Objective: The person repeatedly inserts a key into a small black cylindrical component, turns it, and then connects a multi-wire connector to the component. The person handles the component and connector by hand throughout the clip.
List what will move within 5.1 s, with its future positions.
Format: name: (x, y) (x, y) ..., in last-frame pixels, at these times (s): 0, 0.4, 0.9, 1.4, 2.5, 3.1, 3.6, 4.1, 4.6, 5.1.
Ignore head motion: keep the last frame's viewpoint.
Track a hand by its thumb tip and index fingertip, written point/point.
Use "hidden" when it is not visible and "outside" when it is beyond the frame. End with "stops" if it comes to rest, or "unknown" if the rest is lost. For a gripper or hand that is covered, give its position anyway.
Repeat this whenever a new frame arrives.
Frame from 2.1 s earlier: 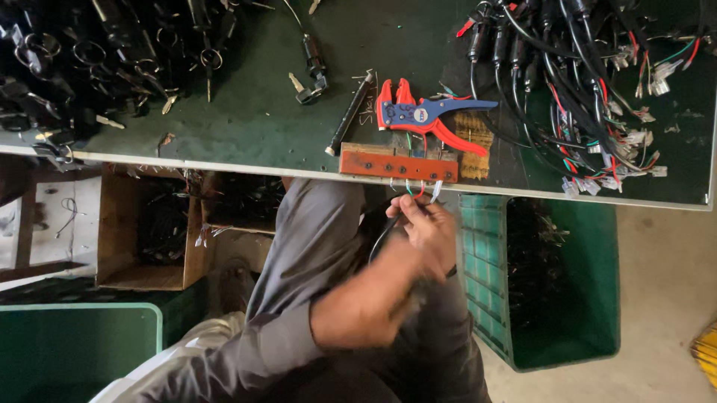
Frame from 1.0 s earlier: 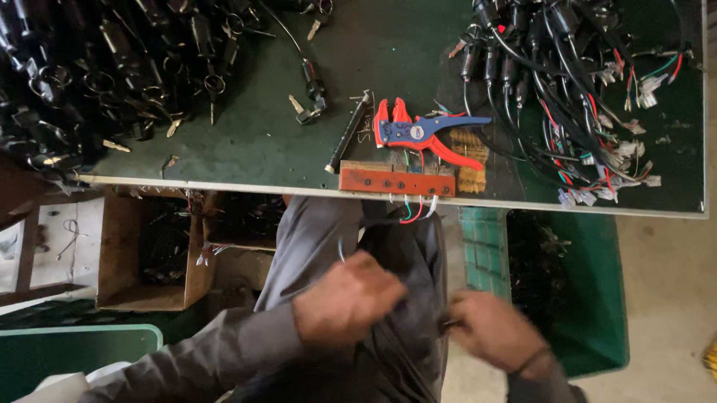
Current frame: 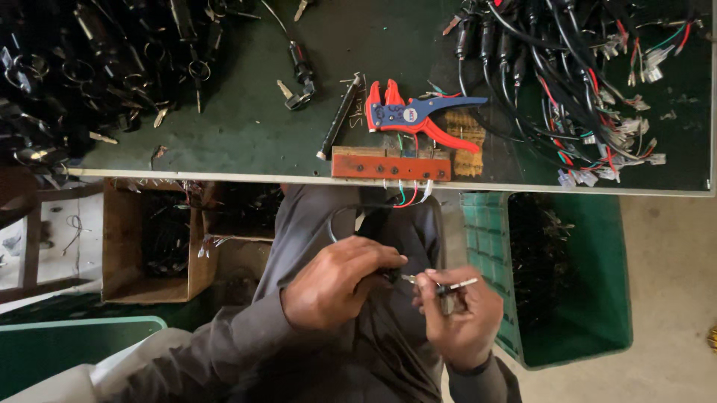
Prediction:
black cylindrical ignition switch with wire lead: (384, 274) (385, 277) (391, 267) (391, 268) (386, 277) (381, 284) (382, 290) (383, 276) (380, 274) (381, 286)
black-headed keys on a ring: (435, 287) (435, 293) (472, 289) (449, 277) (425, 287) (418, 296) (411, 302) (416, 286) (418, 282) (419, 296)
left hand: (380, 286)/(398, 259) (382, 289)/(401, 264) (391, 283)/(407, 252) (393, 285)/(408, 254) (404, 293)/(389, 271) (386, 294)/(376, 277) (384, 295)/(373, 284) (386, 280)/(378, 267) (380, 276)/(378, 263) (386, 299)/(388, 267)
right hand: (422, 277)/(430, 275) (424, 279)/(433, 278) (460, 270)/(472, 274) (433, 267)/(445, 268) (401, 285)/(413, 282) (395, 291)/(409, 290) (398, 302)/(396, 301) (391, 285)/(392, 295) (391, 274)/(389, 293) (384, 296)/(387, 310)

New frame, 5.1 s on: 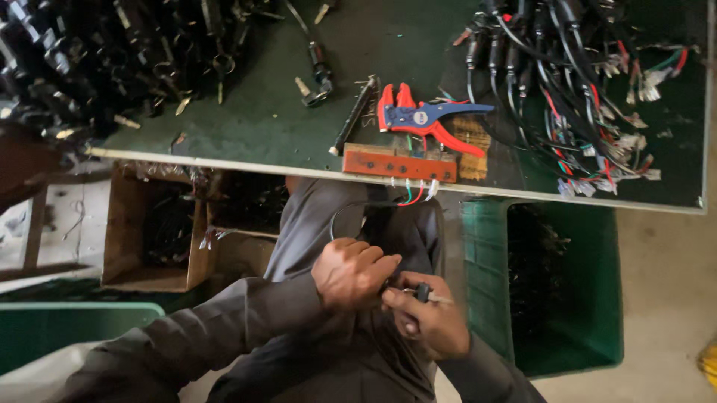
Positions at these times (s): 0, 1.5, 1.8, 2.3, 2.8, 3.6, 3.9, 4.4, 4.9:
black ignition switch with keys and wire lead: hidden (362, 231) (344, 282) (368, 249) (364, 262) (363, 234) (358, 215) stops
left hand: (388, 294)/(392, 264) (372, 239)/(377, 212) (364, 297)/(370, 258) (402, 258)/(399, 239) (401, 265)/(400, 256) (385, 226)/(390, 224) (387, 206)/(388, 207) (383, 203)/(382, 201) (382, 198)/(381, 196)
right hand: (387, 291)/(389, 306) (442, 281)/(446, 252) (486, 260)/(460, 258) (412, 271)/(408, 261) (409, 279)/(407, 275) (407, 222)/(407, 224) (401, 204)/(406, 208) (400, 202)/(403, 205) (399, 205)/(402, 204)

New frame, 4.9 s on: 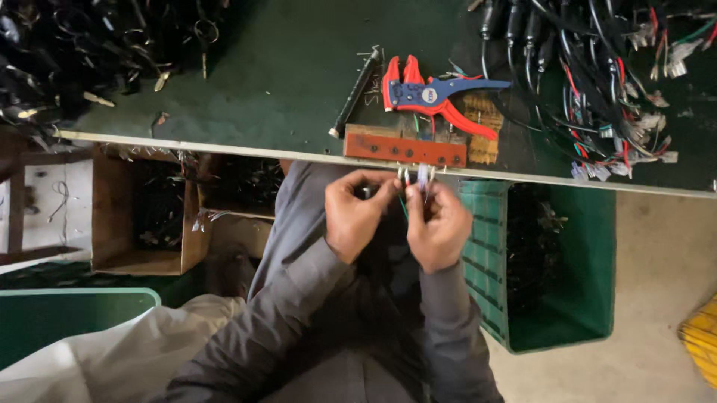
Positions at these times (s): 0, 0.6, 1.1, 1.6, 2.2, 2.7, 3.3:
black ignition switch with keys and wire lead: (366, 194) (366, 200) (372, 204) (370, 204) (376, 214) (367, 218) (371, 209)
left hand: (395, 180)/(392, 177) (394, 186)/(391, 182) (400, 194)/(405, 189) (400, 198)/(403, 192) (409, 212)/(410, 201) (405, 214)/(402, 213) (410, 206)/(408, 202)
right hand: (412, 188)/(415, 185) (417, 184)/(419, 185) (441, 198)/(450, 190) (460, 200)/(449, 193) (431, 210)/(424, 206) (422, 251)/(412, 221) (414, 208)/(409, 206)

